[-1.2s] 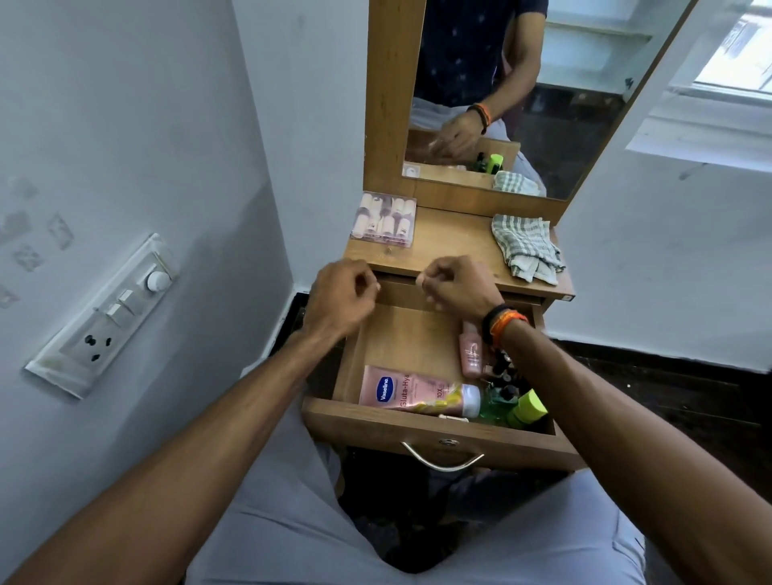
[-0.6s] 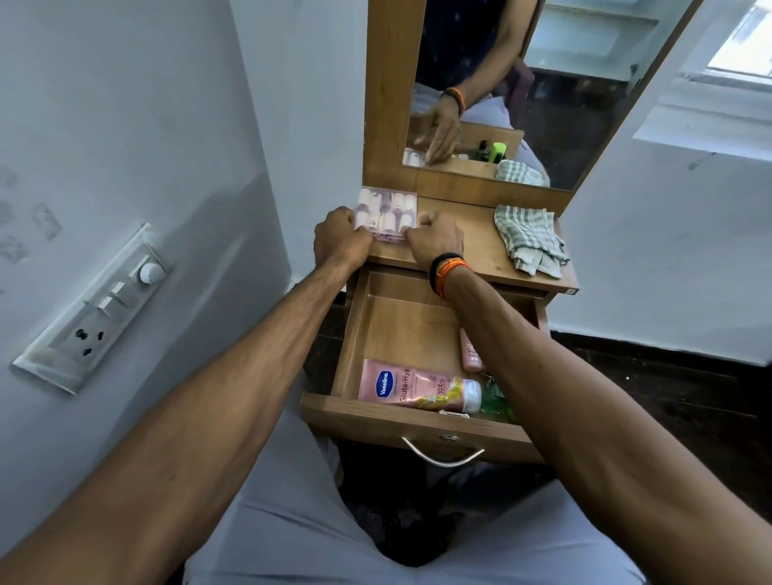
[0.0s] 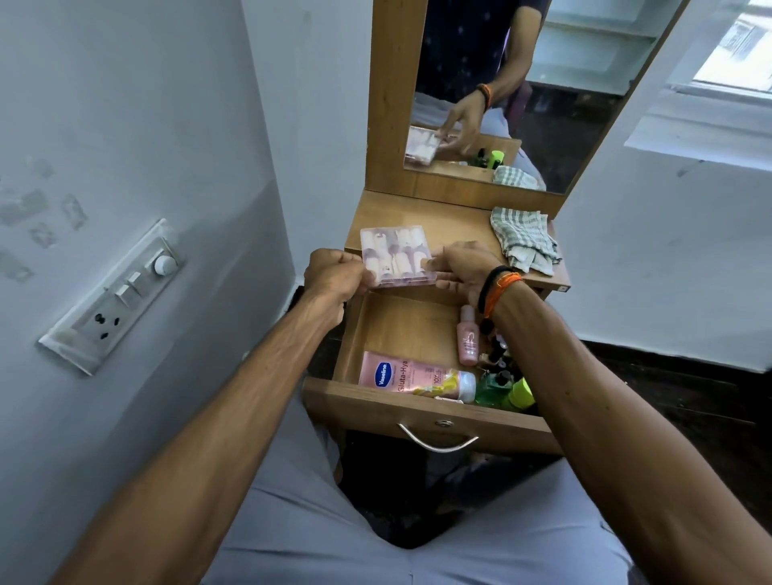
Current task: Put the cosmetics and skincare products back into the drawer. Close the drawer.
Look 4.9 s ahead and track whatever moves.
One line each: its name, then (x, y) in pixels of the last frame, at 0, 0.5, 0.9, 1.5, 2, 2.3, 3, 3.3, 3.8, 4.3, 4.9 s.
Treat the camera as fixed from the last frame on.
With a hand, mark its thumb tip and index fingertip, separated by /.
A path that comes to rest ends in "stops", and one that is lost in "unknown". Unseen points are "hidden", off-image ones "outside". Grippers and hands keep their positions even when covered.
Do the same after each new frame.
clear plastic box of pink cosmetics: (397, 256) (415, 323) (412, 320) (404, 318) (432, 263) (432, 263) (432, 263) (432, 263) (432, 263) (432, 263) hidden
wooden drawer with metal handle: (443, 422) (443, 422) (443, 422) (443, 422) (443, 422) (443, 421) (444, 355) (444, 339) (445, 335) (446, 322) (446, 298)
left hand: (374, 285)/(367, 271) (386, 344)/(384, 310) (393, 319)/(395, 326) (404, 333)/(403, 330) (407, 332)/(408, 305) (413, 355)/(409, 340) (424, 303)/(417, 280) (427, 287)/(419, 263) (406, 329)/(401, 320) (390, 306)/(403, 312) (384, 283)/(406, 290)
right hand: (427, 267)/(430, 258) (449, 338)/(446, 336) (437, 337)/(435, 332) (424, 332)/(432, 326) (454, 333)/(453, 332) (464, 371)/(466, 344) (450, 326)/(459, 295) (447, 310)/(458, 281) (484, 339)/(499, 334) (500, 320)/(486, 326) (511, 300)/(484, 306)

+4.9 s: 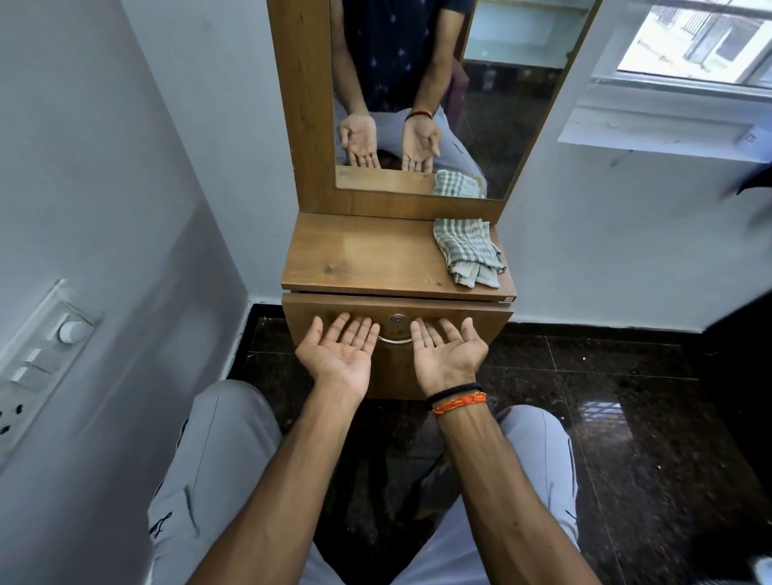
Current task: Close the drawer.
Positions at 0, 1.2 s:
left hand: (327, 319)/(353, 319) (331, 292)/(358, 295)
right hand: (459, 321)/(435, 325) (459, 302)/(432, 306)

